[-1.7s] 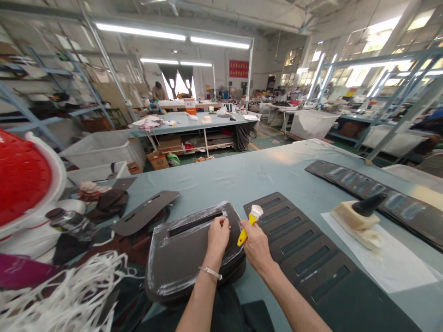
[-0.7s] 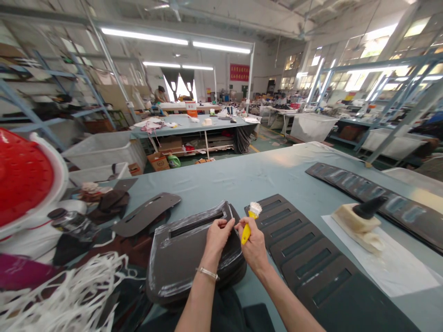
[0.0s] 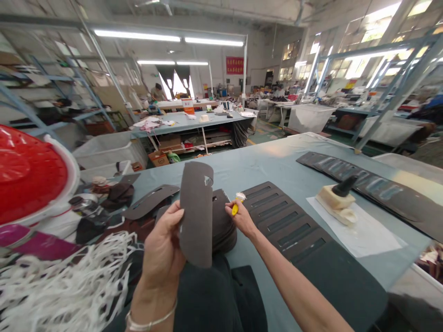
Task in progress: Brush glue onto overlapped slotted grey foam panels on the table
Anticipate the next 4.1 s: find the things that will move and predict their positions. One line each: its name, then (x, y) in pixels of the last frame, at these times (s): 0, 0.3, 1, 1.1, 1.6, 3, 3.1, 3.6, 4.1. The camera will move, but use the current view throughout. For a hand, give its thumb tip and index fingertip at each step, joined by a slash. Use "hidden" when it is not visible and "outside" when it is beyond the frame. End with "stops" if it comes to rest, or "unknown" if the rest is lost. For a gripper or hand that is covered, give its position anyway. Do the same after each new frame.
yellow-handled glue brush: (237, 206) (275, 220) (373, 256) (370, 256) stops
slotted grey foam panel: (197, 214) (229, 252) (346, 297) stops
left hand: (184, 211)/(191, 201) (212, 243)/(213, 226) (331, 316)/(322, 323) (330, 312)/(314, 312) (333, 315)/(316, 304) (327, 318)/(315, 307) stops
right hand: (227, 209)/(229, 207) (269, 220)/(267, 219) (367, 262)/(365, 259) (365, 261)/(362, 259) (363, 261)/(363, 258) (364, 264)/(360, 258) stops

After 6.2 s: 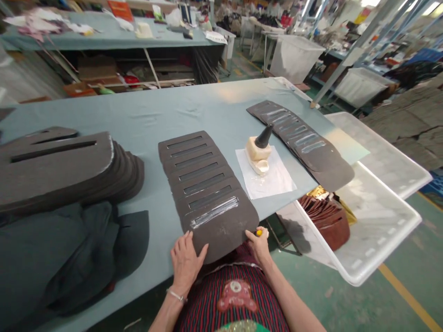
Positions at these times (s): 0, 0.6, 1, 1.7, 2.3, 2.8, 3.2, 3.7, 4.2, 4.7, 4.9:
yellow-handled glue brush: hidden (270, 232) (213, 219) (242, 199) (198, 222) (188, 207) (225, 188) (281, 164) (276, 167) (221, 190) (191, 202)
left hand: (204, 244)/(193, 233) (202, 244)/(191, 234) (192, 241)/(190, 234) (195, 240)/(190, 233) (194, 239)/(191, 233) (188, 222)/(187, 215) (189, 223)/(187, 216) (187, 220)/(181, 215) (173, 229)/(172, 230) (185, 218)/(181, 213) (186, 218)/(185, 213)

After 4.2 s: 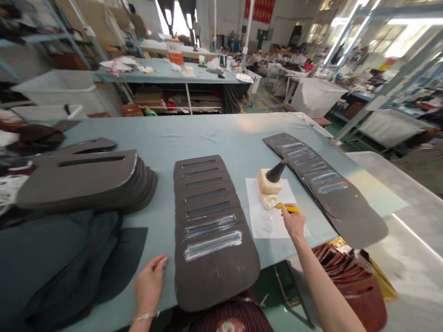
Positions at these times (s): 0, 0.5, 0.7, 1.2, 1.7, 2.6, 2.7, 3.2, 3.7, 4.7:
yellow-handled glue brush: (286, 207) (221, 225) (188, 233) (217, 222) (212, 224) (182, 234) (195, 229) (181, 213) (201, 205) (224, 209)
left hand: (164, 259)/(164, 258) (179, 249)/(177, 242) (180, 249)/(180, 241) (177, 249)/(175, 240) (178, 254)/(179, 244) (176, 249)/(178, 242) (176, 249)/(179, 243) (177, 227)/(180, 223) (176, 227)/(179, 224) (177, 234)/(181, 229)
right hand: (283, 205)/(283, 206) (222, 226)/(221, 226) (189, 234)/(187, 234) (215, 223)/(215, 223) (207, 228)/(205, 227) (188, 234)/(185, 231) (197, 231)/(194, 229) (184, 214)/(182, 213) (200, 206)/(199, 206) (219, 209)/(219, 209)

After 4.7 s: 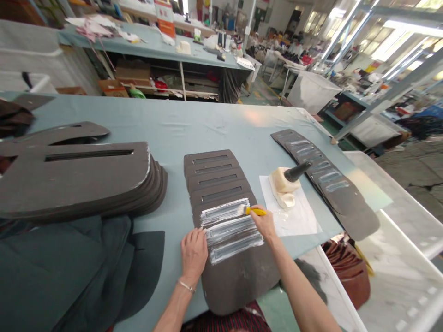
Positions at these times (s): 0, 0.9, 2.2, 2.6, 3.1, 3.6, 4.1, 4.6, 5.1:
yellow-handled glue brush: (253, 211) (208, 197) (215, 193) (209, 182) (213, 180) (240, 172) (236, 171) (294, 194) (304, 201)
left hand: (205, 238)/(207, 232) (198, 210)/(201, 204) (196, 209)/(200, 205) (192, 199)/(196, 195) (194, 200)/(197, 196) (193, 196)/(196, 194) (190, 193)/(195, 190) (182, 190)/(183, 195) (188, 201)/(183, 204)
right hand: (250, 211)/(247, 211) (213, 196)/(210, 195) (218, 192)/(215, 192) (207, 183)/(206, 184) (219, 180)/(216, 179) (238, 173)/(236, 173) (234, 171)/(232, 171) (292, 192)/(288, 193) (305, 201)/(301, 201)

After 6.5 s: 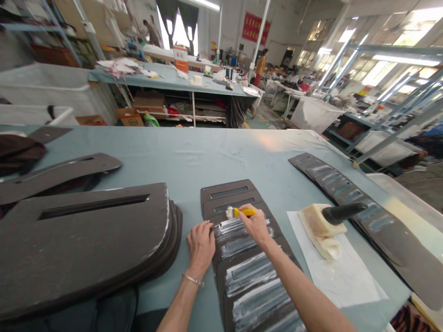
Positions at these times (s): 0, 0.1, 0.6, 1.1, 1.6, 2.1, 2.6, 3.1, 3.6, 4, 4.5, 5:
yellow-handled glue brush: (240, 212) (222, 216) (236, 203) (260, 197) (226, 204) (261, 195) (226, 189) (217, 190) (253, 181) (251, 183) (243, 185) (252, 188)
left hand: (211, 233)/(214, 227) (210, 231)/(215, 226) (209, 222)/(212, 219) (209, 222)/(212, 220) (209, 222)/(212, 220) (209, 219)/(211, 218) (208, 207)/(209, 203) stops
right hand: (243, 213)/(240, 213) (228, 215)/(225, 215) (239, 203)/(237, 203) (264, 196)/(262, 197) (227, 204)/(224, 205) (262, 195)/(259, 195) (229, 188)/(227, 188) (221, 188)/(218, 189) (252, 182)/(249, 181) (254, 182)/(251, 181) (241, 187)/(238, 186) (250, 189)/(248, 189)

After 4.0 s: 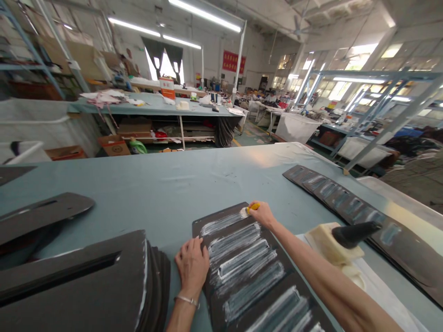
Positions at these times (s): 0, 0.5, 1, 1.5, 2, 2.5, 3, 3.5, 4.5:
yellow-handled glue brush: (250, 208) (241, 214) (252, 216) (245, 207) (217, 206) (251, 198) (413, 289) (405, 296) (212, 212)
left hand: (202, 248)/(204, 241) (202, 248)/(203, 241) (202, 248)/(203, 244) (199, 239)/(199, 233) (199, 238)/(201, 232) (201, 237)/(201, 232) unknown
right hand: (253, 208)/(250, 207) (240, 217)/(237, 216) (251, 218)/(248, 217) (245, 207)/(243, 207) (216, 208)/(214, 207) (252, 197)/(251, 197) (405, 278)/(400, 283) (403, 293)/(394, 291) (217, 209)/(216, 209)

